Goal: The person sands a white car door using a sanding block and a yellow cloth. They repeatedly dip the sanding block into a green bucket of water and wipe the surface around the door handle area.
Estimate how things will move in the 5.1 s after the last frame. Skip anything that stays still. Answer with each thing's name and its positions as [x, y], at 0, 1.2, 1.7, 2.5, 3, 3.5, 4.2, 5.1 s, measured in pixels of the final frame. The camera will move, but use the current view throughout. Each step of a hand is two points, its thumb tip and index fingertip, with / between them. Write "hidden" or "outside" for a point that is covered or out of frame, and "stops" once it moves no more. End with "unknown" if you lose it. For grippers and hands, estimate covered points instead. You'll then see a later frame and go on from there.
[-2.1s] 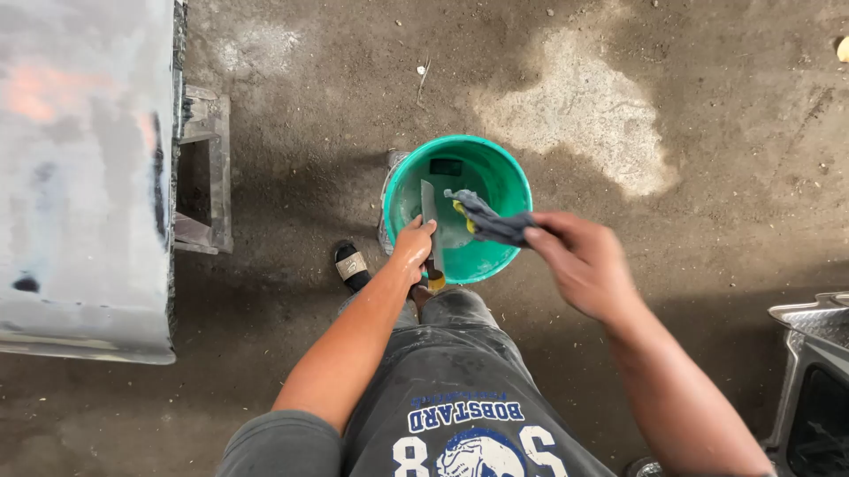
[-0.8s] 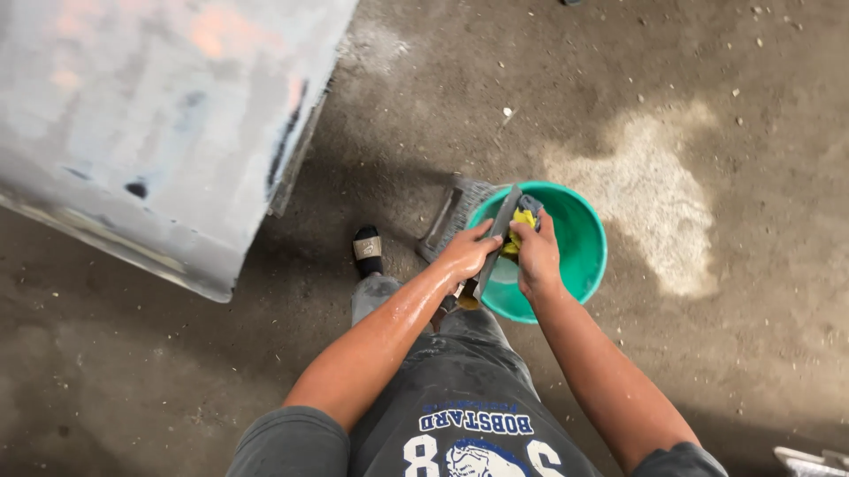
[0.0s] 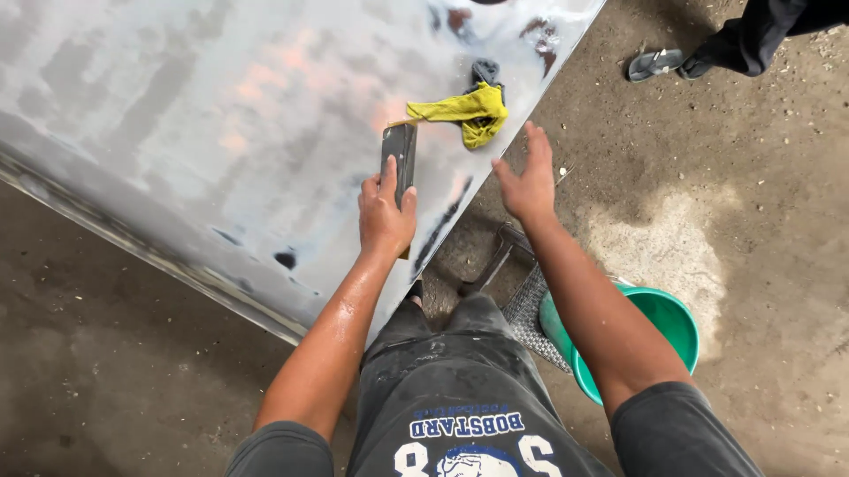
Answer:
dark gray sanding block: [397, 179] [496, 46] [448, 33] outside outside [420, 9] [429, 50] outside
yellow and gray cloth: [475, 109] outside [478, 70] outside [541, 14] [540, 23] [475, 101] [545, 93]
yellow-backed dark sandpaper: [406, 188] [497, 47] [438, 36] outside outside [423, 0] [426, 44] outside
left hand: [412, 193]/[391, 158] [480, 118]/[480, 72] [437, 107]/[423, 64] [458, 66]/[453, 17] [425, 67]/[417, 23] [423, 73]/[416, 30] [427, 109]/[410, 65] [527, 118]/[544, 75]
right hand: [496, 163]/[532, 120] outside [504, 95]/[476, 80] [561, 17]/outside [540, 63]/[538, 40] [539, 68]/[536, 45] [486, 145]/[474, 123] [510, 26]/outside

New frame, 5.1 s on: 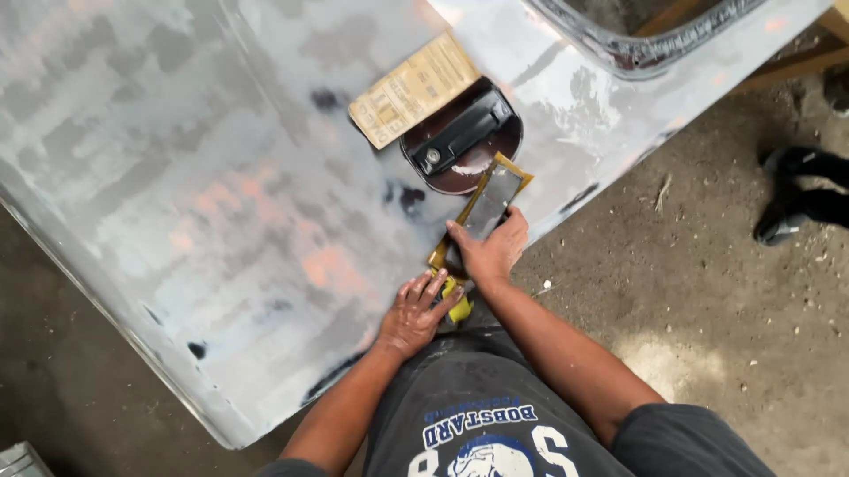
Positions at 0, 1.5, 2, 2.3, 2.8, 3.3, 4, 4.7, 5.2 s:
dark gray sanding block: [483, 217] [325, 223] [300, 126] [311, 105] [311, 105] [333, 118] [321, 74] outside [334, 64]
yellow and gray cloth: [452, 299] [297, 252] [305, 177] [309, 151] [313, 171] [271, 150] [279, 123] [383, 62] [266, 90]
yellow-backed dark sandpaper: [478, 215] [331, 210] [307, 129] [338, 124] [338, 124] [334, 105] [312, 68] outside [321, 61]
beige printed sandpaper sheet: [414, 90] [414, 90] [414, 90] [435, 61] [229, 35] [157, 54] stops
left hand: [439, 306]/[457, 283] [317, 266]/[306, 243] [353, 184]/[317, 161] [364, 163]/[326, 136] [347, 186]/[328, 157] [306, 154]/[274, 130] [314, 130]/[285, 104] [390, 91]/[389, 69] [300, 102]/[282, 85]
right hand: [448, 220]/[509, 201] [381, 243]/[346, 211] [377, 171]/[352, 137] [411, 132]/[388, 109] [246, 112]/[196, 71] [351, 165]/[355, 114] [370, 118]/[329, 80] [442, 31]/outside [378, 113]/[338, 83]

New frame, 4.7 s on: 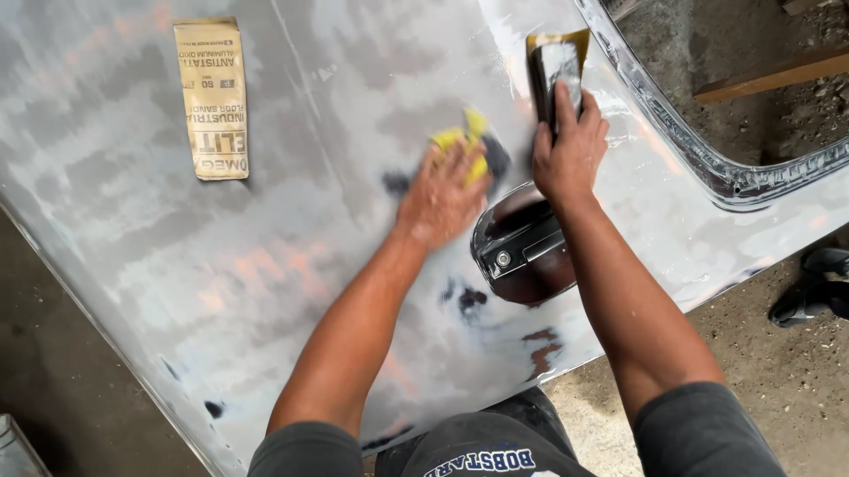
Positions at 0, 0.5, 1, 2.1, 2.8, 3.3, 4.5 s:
dark gray sanding block: [562, 95] [428, 177] [414, 176] [445, 198] [593, 98] [533, 136] [466, 186]
yellow and gray cloth: [468, 154] [334, 166] [328, 167] [334, 168] stops
yellow-backed dark sandpaper: [558, 80] [407, 157] [394, 154] [420, 180] [594, 85] [521, 108] [446, 165]
left hand: [470, 186]/[473, 161] [368, 181]/[352, 161] stops
right hand: [540, 132]/[555, 85] [454, 210]/[419, 179] [452, 192]/[410, 159] [472, 222]/[440, 191] [559, 127]/[581, 83] [538, 183]/[529, 132] [497, 223]/[466, 185]

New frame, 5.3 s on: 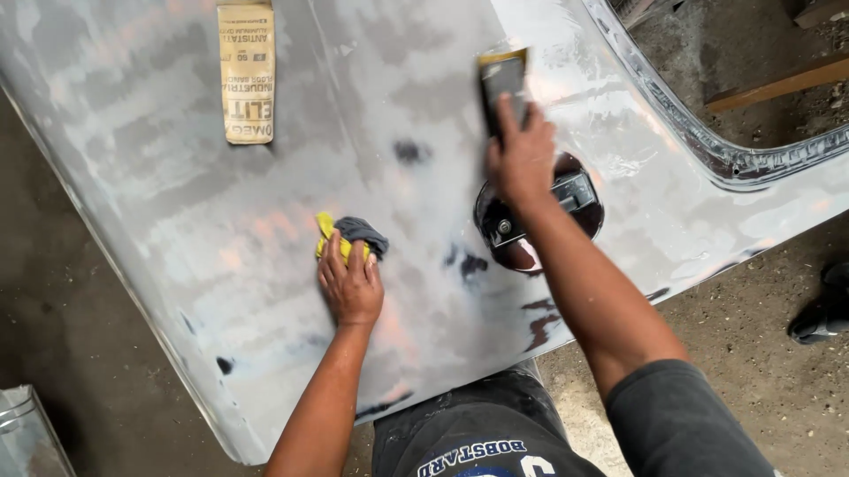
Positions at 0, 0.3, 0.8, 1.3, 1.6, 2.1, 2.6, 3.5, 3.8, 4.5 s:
dark gray sanding block: [507, 109] [401, 272] [456, 286] [464, 314] [467, 314] [480, 356] [391, 350] stops
yellow and gray cloth: [350, 240] [343, 267] [351, 341] [423, 361] [437, 366] [409, 378] [350, 402] outside outside outside
yellow-backed dark sandpaper: [504, 82] [383, 259] [443, 289] [449, 334] [455, 348] [455, 348] [455, 348] outside outside outside
left hand: [378, 260]/[369, 240] [366, 287]/[357, 267] [358, 366]/[360, 347] [427, 384]/[431, 362] [443, 382]/[449, 358] [404, 391]/[413, 370] [348, 421]/[360, 402] outside outside outside
right hand: [496, 146]/[505, 94] [424, 306]/[396, 273] [443, 330]/[465, 301] [453, 364]/[487, 347] [465, 369]/[486, 349] [470, 414]/[495, 395] [390, 391]/[413, 380] outside outside outside

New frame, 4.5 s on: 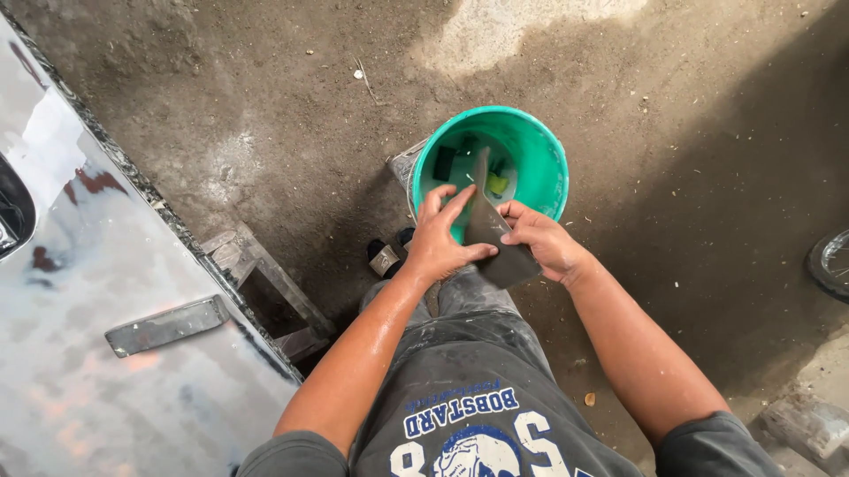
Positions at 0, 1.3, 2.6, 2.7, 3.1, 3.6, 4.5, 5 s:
yellow and gray cloth: [499, 179] [499, 179] [499, 179] [499, 179] [492, 178] [488, 196] [376, 182] outside
yellow-backed dark sandpaper: [494, 232] [472, 229] [471, 234] [470, 234] [421, 222] [392, 233] [359, 196] [95, 295]
left hand: [493, 255]/[471, 182] [449, 215]/[448, 227] [462, 229]/[459, 207] [467, 234]/[471, 220] [419, 228]/[418, 220] [390, 241]/[390, 234] [361, 197]/[356, 187] [101, 298]/[104, 293]
right hand: [507, 239]/[492, 217] [486, 217]/[486, 204] [484, 219]/[475, 206] [482, 218]/[473, 208] [480, 193]/[485, 173] [484, 207]/[491, 190] [370, 186]/[364, 158] outside

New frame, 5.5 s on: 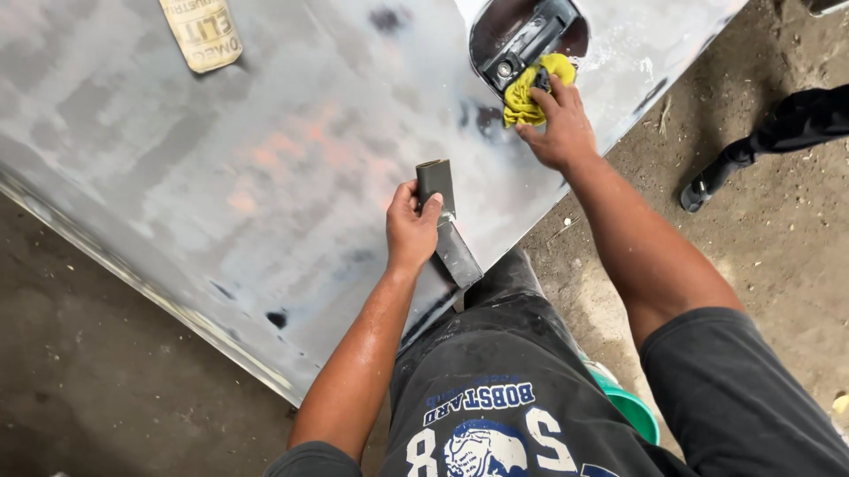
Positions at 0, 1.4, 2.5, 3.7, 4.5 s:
yellow and gray cloth: [537, 89] outside outside outside outside
yellow-backed dark sandpaper: [435, 188] [559, 79] [577, 52] [544, 78] [578, 50]
left hand: [437, 197]/[429, 185] [592, 85]/[564, 58] [633, 78]/[584, 39] [561, 95]/[557, 83] [600, 71]/[575, 44]
right hand: [516, 130]/[538, 90] [639, 24]/[652, 1] [636, 23]/outside [607, 20]/outside [607, 19]/outside

